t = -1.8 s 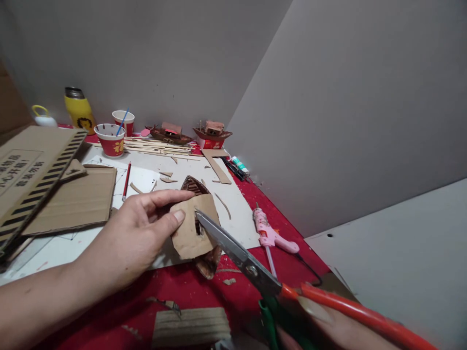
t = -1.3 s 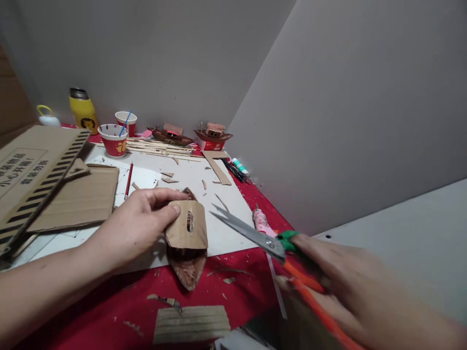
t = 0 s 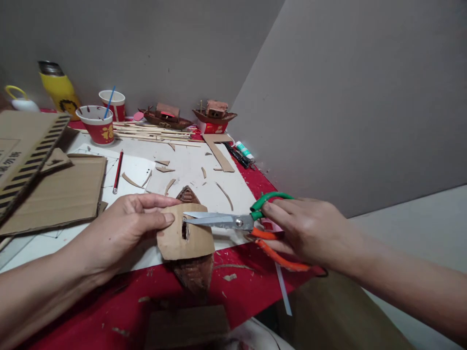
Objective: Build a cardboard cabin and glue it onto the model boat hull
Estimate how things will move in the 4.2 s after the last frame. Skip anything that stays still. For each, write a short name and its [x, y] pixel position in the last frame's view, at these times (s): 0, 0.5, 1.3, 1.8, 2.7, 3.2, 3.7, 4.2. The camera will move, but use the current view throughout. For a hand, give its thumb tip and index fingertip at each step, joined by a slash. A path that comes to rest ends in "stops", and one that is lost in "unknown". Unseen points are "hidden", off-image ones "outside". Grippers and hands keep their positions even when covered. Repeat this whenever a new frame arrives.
scissors with green and orange handles: [247, 223] [246, 232] [242, 213] [242, 217] [243, 225] [248, 225] [244, 226] [240, 230]
model boat hull with plain cardboard cabin: [189, 239] [188, 246] [187, 252] [188, 269] [188, 272] [189, 281] stops
left hand: [180, 217]/[183, 206] [182, 220]/[184, 209] [183, 224]/[191, 217] [189, 235]/[197, 233] [188, 233]/[197, 233] [190, 239]/[200, 240] [191, 241]/[199, 246] [194, 243]/[201, 246]
right hand: [256, 235]/[272, 227] [253, 251]/[271, 247] [250, 216]/[262, 205] unknown

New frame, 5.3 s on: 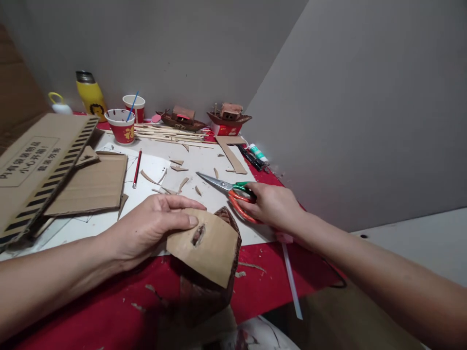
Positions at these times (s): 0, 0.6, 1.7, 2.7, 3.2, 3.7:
model boat hull with plain cardboard cabin: [209, 255] [217, 267] [226, 259] [247, 263] [246, 260] [249, 259]
left hand: [205, 223]/[206, 212] [216, 239]/[209, 216] [220, 237]/[207, 229] [248, 264]/[222, 242] [239, 257]/[222, 234] [240, 261]/[224, 239]
right hand: [235, 198]/[246, 199] [221, 247]/[209, 227] [242, 269]/[232, 260] [246, 282]/[238, 272] [268, 249]/[258, 244] [250, 202]/[246, 201]

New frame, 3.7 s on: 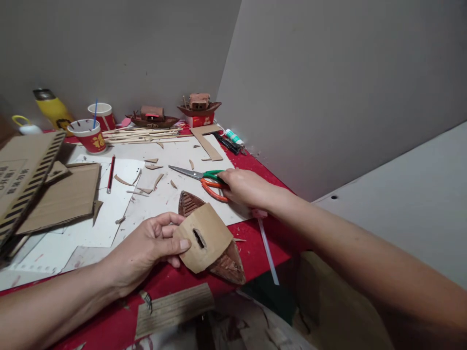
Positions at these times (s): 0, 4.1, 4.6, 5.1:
model boat hull with plain cardboard cabin: [209, 239] [198, 223] [198, 223] [186, 209]
left hand: [197, 242]/[190, 226] [193, 250]/[186, 239] [193, 247]/[187, 236] [183, 222]/[177, 214]

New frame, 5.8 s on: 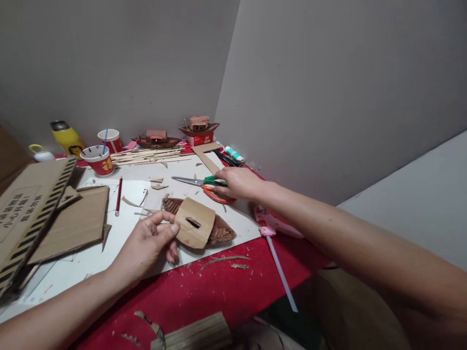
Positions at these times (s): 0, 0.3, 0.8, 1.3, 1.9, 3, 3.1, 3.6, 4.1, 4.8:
model boat hull with plain cardboard cabin: [197, 223] [194, 215] [194, 211] [190, 211] [193, 217] [191, 215] [186, 211] hidden hidden [194, 237]
left hand: [184, 225]/[179, 226] [185, 221]/[177, 224] [172, 227]/[187, 217] [172, 229]/[180, 227] [176, 233]/[178, 219] [180, 229]/[178, 198] [177, 225]/[172, 195] unknown
right hand: [214, 188]/[217, 183] [208, 222]/[216, 226] [202, 212]/[215, 214] [198, 213]/[205, 213] [202, 222]/[207, 223] [205, 230]/[203, 224] [210, 226]/[210, 215] [287, 225]/[289, 213] [269, 232]/[259, 217] [206, 239]/[195, 224]

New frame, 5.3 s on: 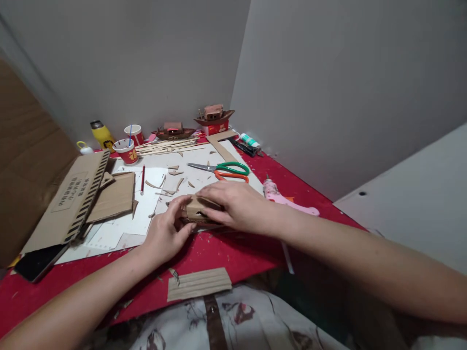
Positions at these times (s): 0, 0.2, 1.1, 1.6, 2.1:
left hand: [191, 223]/[190, 198] [191, 224]/[191, 200] [192, 226]/[197, 205] stops
right hand: [204, 209]/[198, 202] [215, 218]/[211, 218] [204, 226]/[202, 225] [212, 231]/[205, 223] [209, 229]/[206, 224]

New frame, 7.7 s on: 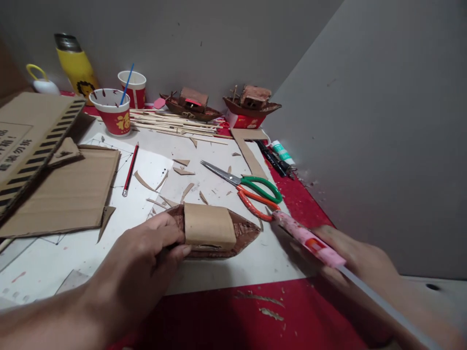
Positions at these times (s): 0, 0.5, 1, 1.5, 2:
pink hot glue gun: [310, 241] [299, 260] [280, 294] [271, 281] [285, 281]
left hand: [183, 246]/[196, 253] [192, 252]/[202, 254] [189, 247]/[195, 264] stops

